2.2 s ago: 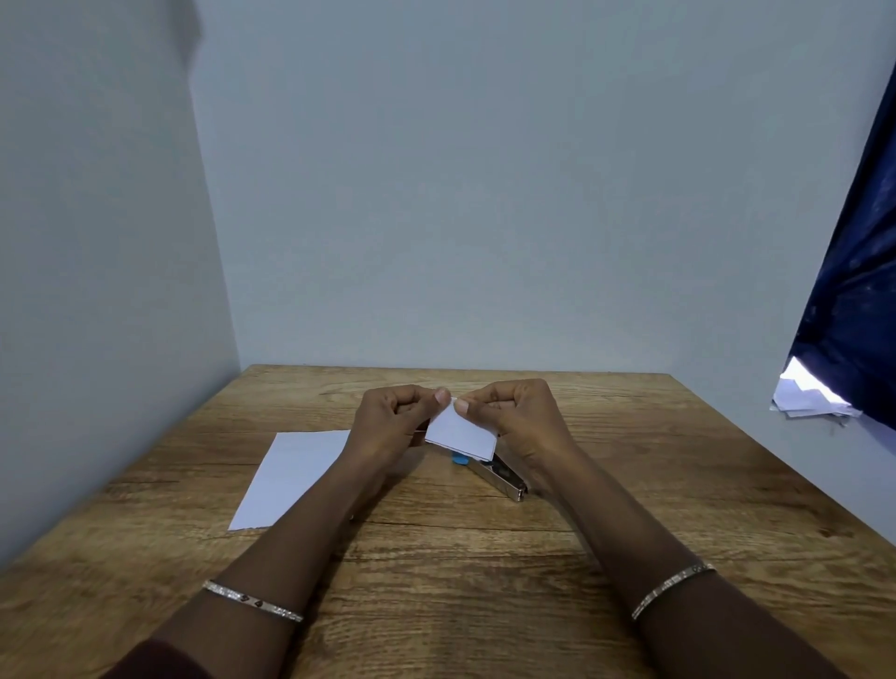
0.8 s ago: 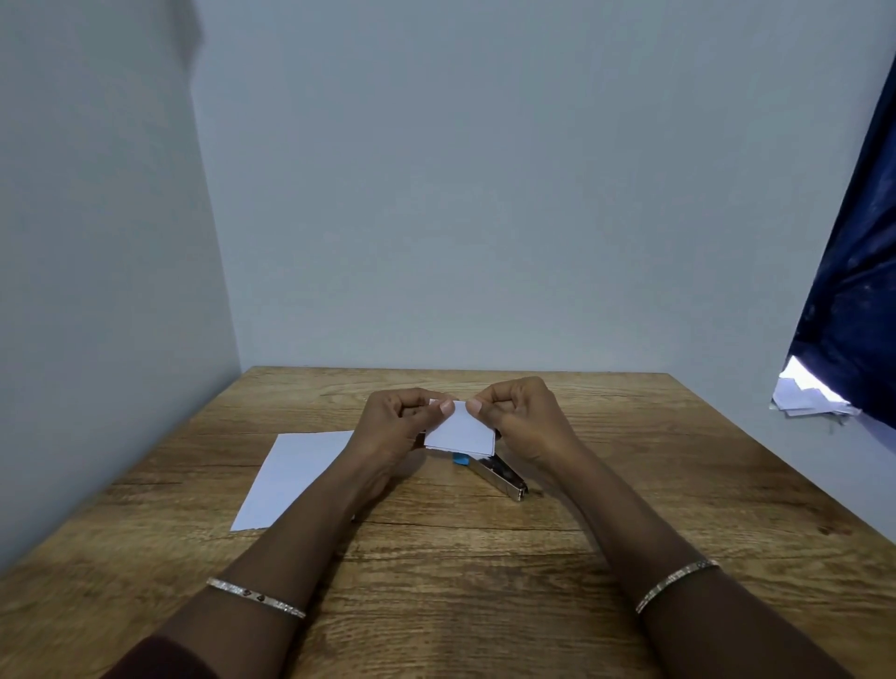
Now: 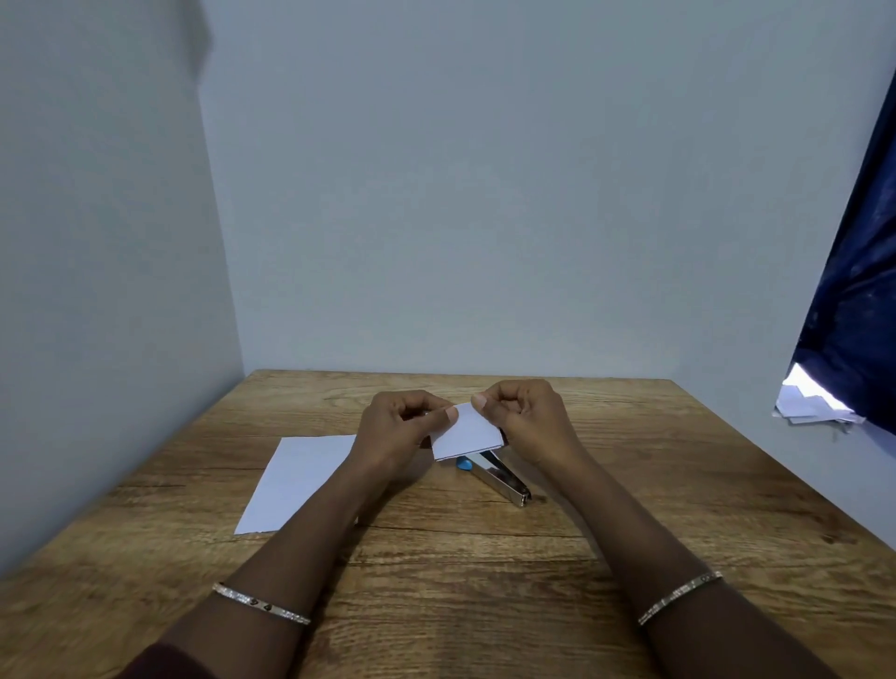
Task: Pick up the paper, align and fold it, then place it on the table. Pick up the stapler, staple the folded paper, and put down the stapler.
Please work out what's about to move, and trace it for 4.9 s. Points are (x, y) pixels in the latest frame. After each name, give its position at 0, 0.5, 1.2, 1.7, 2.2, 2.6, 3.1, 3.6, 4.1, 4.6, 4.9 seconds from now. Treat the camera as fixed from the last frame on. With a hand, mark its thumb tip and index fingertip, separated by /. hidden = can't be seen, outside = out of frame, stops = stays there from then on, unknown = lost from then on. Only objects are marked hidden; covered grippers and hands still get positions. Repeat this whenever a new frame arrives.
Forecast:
small folded white paper: (466, 431) (464, 408) (470, 391) (470, 410) (431, 385) (440, 374) (450, 380) (454, 383) (457, 382) (437, 375) (452, 385)
metal stapler with blue tip: (496, 479) (496, 479) (496, 479) (496, 479) (495, 474) (478, 433) (470, 435) (469, 435) (474, 434) (472, 424) (515, 421)
left hand: (452, 410)/(456, 416) (449, 400)/(451, 407) (422, 363)/(445, 421) (451, 411)/(449, 422) (418, 397)/(413, 400) (429, 396)/(424, 397) (435, 398)/(426, 392) (442, 400)/(433, 397) (443, 402)/(436, 399) (429, 395)/(429, 390) (444, 406)/(442, 391)
right hand: (473, 397)/(474, 413) (474, 405)/(475, 417) (484, 401)/(483, 395) (507, 403)/(476, 388) (459, 473)/(491, 450) (458, 418)/(460, 408) (458, 418)/(454, 408) (460, 417)/(453, 414) (457, 414)/(454, 416) (461, 402)/(458, 403) (471, 389)/(496, 403)

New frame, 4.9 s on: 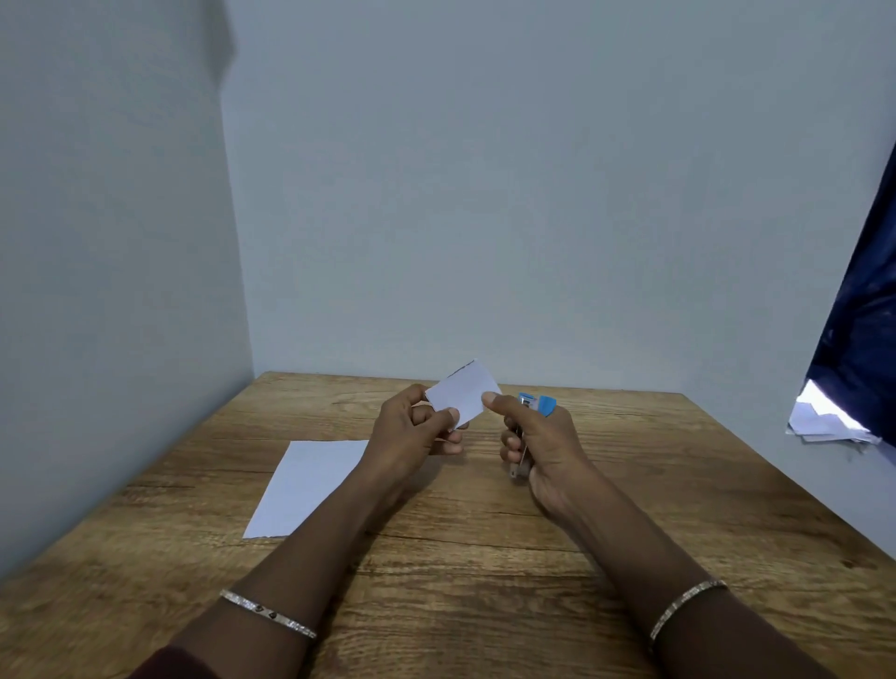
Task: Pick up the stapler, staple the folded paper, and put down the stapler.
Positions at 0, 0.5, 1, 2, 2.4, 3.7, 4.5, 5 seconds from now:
small folded white paper: (463, 393) (464, 393) (461, 391) (464, 385) (469, 387) (441, 384) (452, 399) (457, 413)
metal stapler with blue tip: (528, 433) (527, 431) (524, 429) (487, 436) (491, 438) (521, 431) (501, 456) (502, 463)
left hand: (455, 415)/(453, 400) (454, 413)/(456, 404) (454, 410)/(454, 398) (453, 398)/(450, 407) (459, 400)/(455, 409) (423, 396)/(434, 390) (437, 390)/(445, 401) (438, 392)/(442, 418)
right hand: (483, 398)/(508, 413) (481, 401)/(490, 415) (479, 399)/(491, 420) (478, 411)/(463, 419) (479, 412)/(470, 422) (507, 429)/(524, 404) (482, 446)/(511, 450) (503, 386)/(505, 380)

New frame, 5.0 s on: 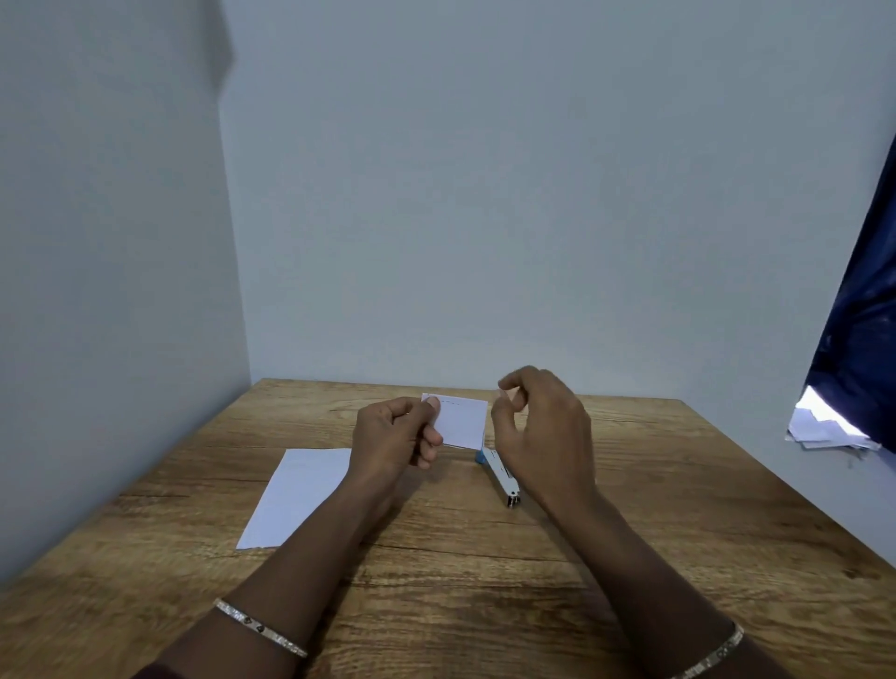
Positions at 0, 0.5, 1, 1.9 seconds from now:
small folded white paper: (454, 420) (464, 427) (458, 436) (425, 473)
left hand: (434, 399)/(439, 426) (454, 413)/(453, 421) (450, 405)/(466, 423) (398, 389)/(409, 401)
right hand: (500, 393)/(502, 387) (483, 405)/(480, 416) (475, 413)/(473, 422) (409, 476)/(418, 472)

